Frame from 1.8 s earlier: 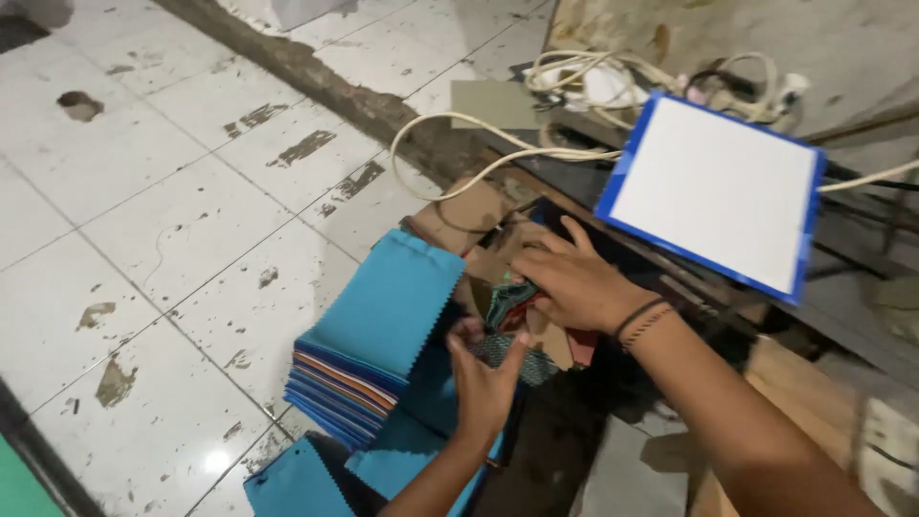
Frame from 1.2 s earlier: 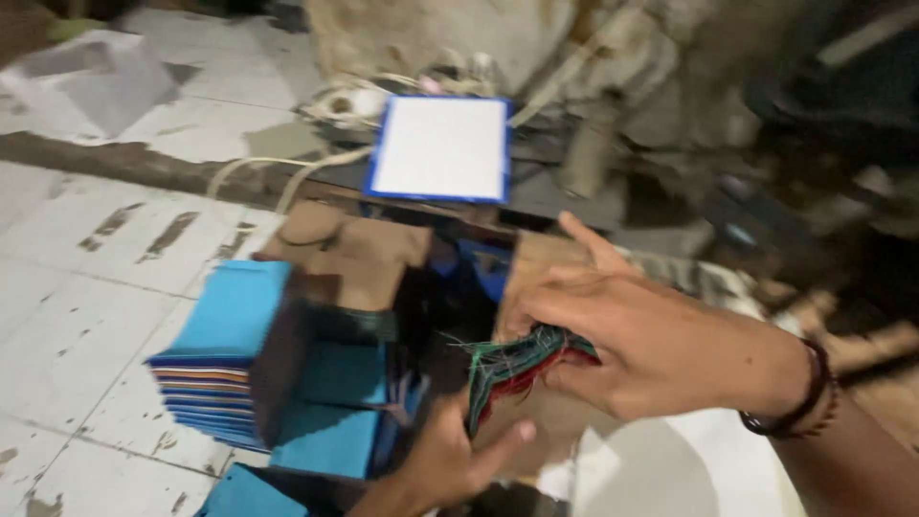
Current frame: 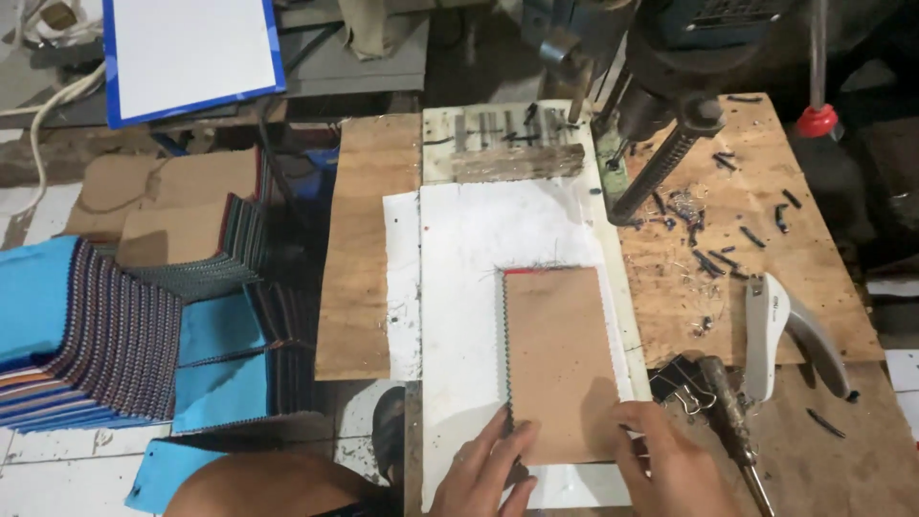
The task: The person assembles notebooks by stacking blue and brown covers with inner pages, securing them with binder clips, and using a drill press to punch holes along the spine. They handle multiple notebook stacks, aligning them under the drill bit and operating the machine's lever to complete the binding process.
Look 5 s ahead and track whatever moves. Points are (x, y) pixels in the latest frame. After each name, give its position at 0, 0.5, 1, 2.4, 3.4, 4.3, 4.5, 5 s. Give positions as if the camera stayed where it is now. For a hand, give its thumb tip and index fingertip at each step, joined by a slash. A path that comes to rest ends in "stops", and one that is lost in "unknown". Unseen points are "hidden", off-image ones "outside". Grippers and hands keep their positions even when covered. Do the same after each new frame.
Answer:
brown fabric swatch stack: (560, 365) (549, 380) (554, 380) (560, 372) (553, 359) (537, 373) stops
left hand: (528, 487)/(536, 426) (517, 472)/(509, 468) (524, 467)/(521, 461) (514, 465)/(512, 453) (516, 433)/(520, 413) (525, 449)/(526, 442) stops
right hand: (622, 448)/(617, 420) (562, 497)/(573, 451) (579, 458)/(569, 456) (592, 468)/(587, 447) (602, 436)/(595, 405) (617, 441)/(598, 407) (619, 440)/(599, 407) (603, 443)/(595, 409)

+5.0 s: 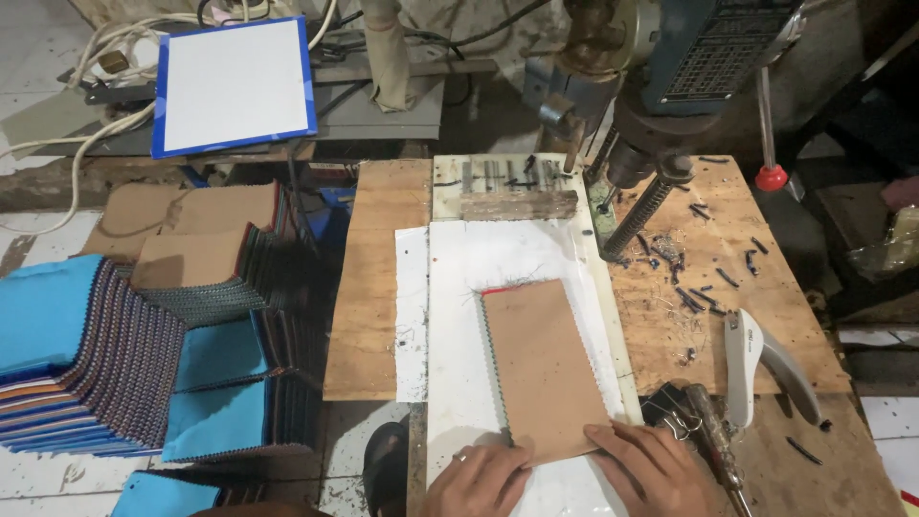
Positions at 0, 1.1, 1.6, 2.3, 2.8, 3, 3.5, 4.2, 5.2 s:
brown fabric swatch stack: (541, 371) (508, 381) (478, 343) stops
blue fabric swatch stack: (43, 316) (43, 316) (43, 316) (43, 316) (55, 337) (56, 336) outside (334, 327) (534, 375)
left hand: (525, 467)/(525, 455) (478, 400)/(480, 359) (402, 436)/(433, 380) (86, 347)/(55, 323) (56, 386)/(11, 383) (69, 387)/(24, 384) outside (350, 359)/(340, 333) (518, 376)/(506, 369)
right hand: (598, 460)/(591, 425) (617, 446)/(595, 414) (614, 320)/(602, 307) (117, 323)/(120, 311) (32, 268)/(52, 247) (4, 271)/(38, 270) outside (180, 290)/(122, 220) (542, 323)/(546, 272)

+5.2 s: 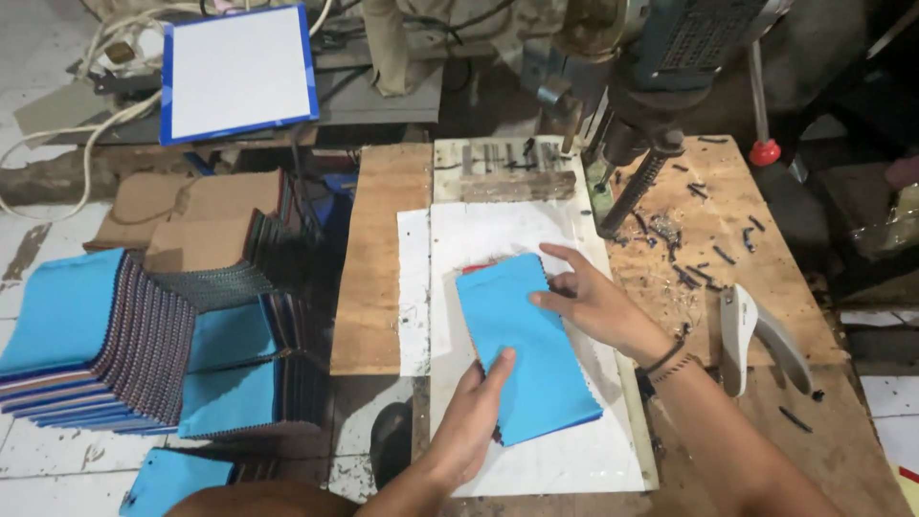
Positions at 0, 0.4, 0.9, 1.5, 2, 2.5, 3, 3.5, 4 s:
left hand: (509, 345)/(500, 342) (502, 361)/(478, 397) (490, 375)/(483, 394) (491, 376)/(478, 364) (488, 377)/(477, 359) (484, 371)/(474, 358) (477, 318)/(446, 279) (480, 309)/(451, 271) (470, 286)/(457, 264)
right hand: (532, 296)/(538, 248) (540, 285)/(546, 235) (539, 289)/(554, 242) (525, 305)/(540, 266) (561, 376)/(566, 314) (558, 380)/(569, 324) (563, 394)/(581, 330) (556, 302)/(563, 271) (564, 291)/(570, 256)

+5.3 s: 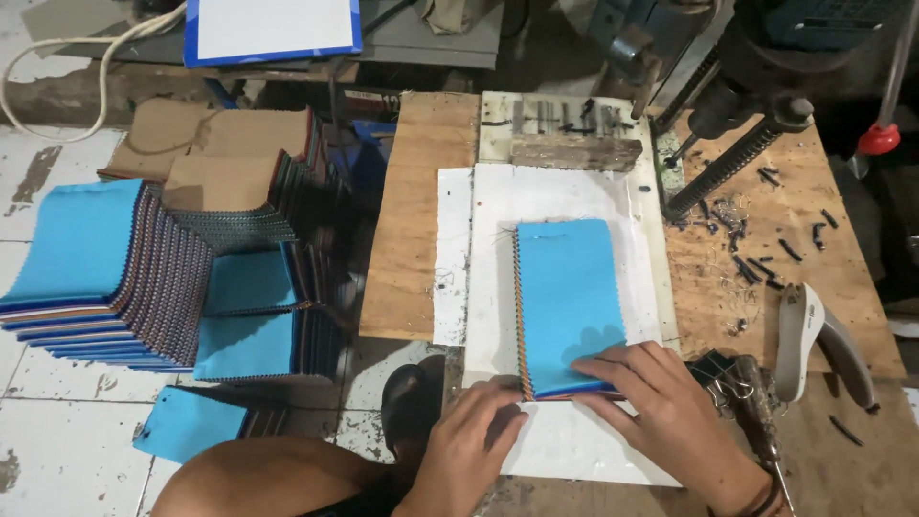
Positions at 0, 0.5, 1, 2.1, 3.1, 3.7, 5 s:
left hand: (522, 418)/(520, 396) (523, 417)/(522, 388) (533, 422)/(533, 396) (540, 409)/(536, 367) (535, 275)/(501, 241) (506, 274)/(518, 236) (532, 402)/(537, 386)
right hand: (580, 405)/(576, 362) (582, 395)/(577, 352) (598, 389)/(578, 353) (602, 418)/(606, 359) (618, 285)/(637, 237) (676, 284)/(657, 237) (571, 402)/(564, 374)

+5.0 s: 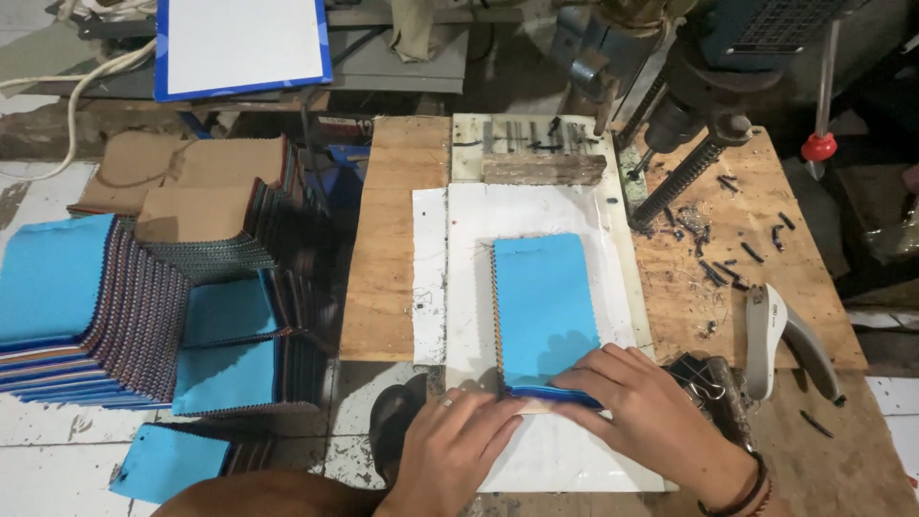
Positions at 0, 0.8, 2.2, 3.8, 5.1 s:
black binder clip: (694, 373) (694, 373) (694, 373) (537, 472) hidden
left hand: (517, 414)/(521, 398) (515, 398)/(514, 387) (508, 384)/(527, 413) (512, 393)/(510, 409) (519, 392)/(499, 424)
right hand: (556, 412)/(548, 385) (555, 401)/(547, 377) (548, 407)/(550, 379) (542, 505)/(531, 498) unknown

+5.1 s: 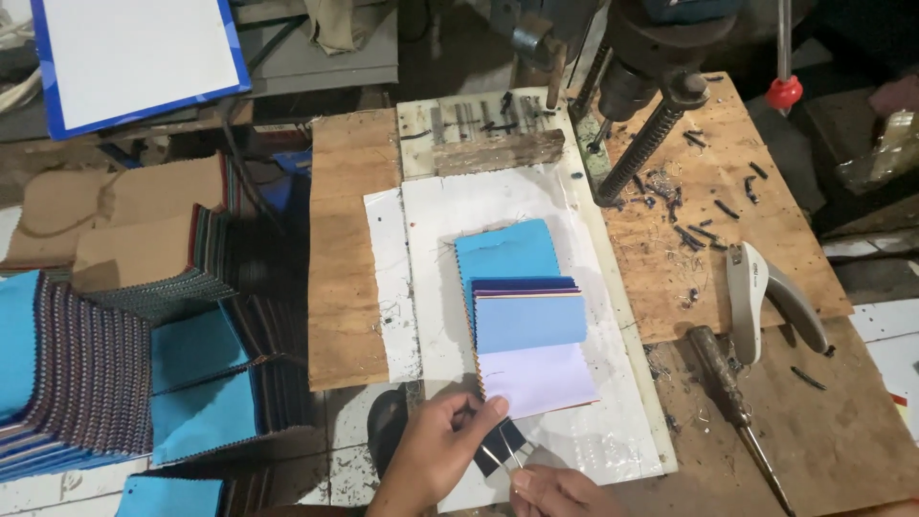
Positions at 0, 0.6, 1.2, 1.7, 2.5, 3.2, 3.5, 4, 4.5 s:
blue fabric swatch stack: (524, 316) (525, 315) (526, 318) (523, 326) (526, 328) (531, 361) (523, 369) (505, 366) (494, 360)
black binder clip: hidden (539, 413) (540, 403) (540, 414) (545, 433) hidden hidden hidden hidden
white and grey stapler: (762, 299) (762, 299) (762, 299) (762, 299) (734, 300) (585, 342) (509, 382) (501, 392) (493, 386)
left hand: (504, 400)/(487, 435) (504, 397)/(487, 433) (508, 403)/(486, 432) (545, 349)/(520, 291) (473, 249)/(477, 234) (463, 326)/(457, 305) (456, 376)/(455, 351) (447, 385)/(450, 365) (446, 383)/(448, 362)

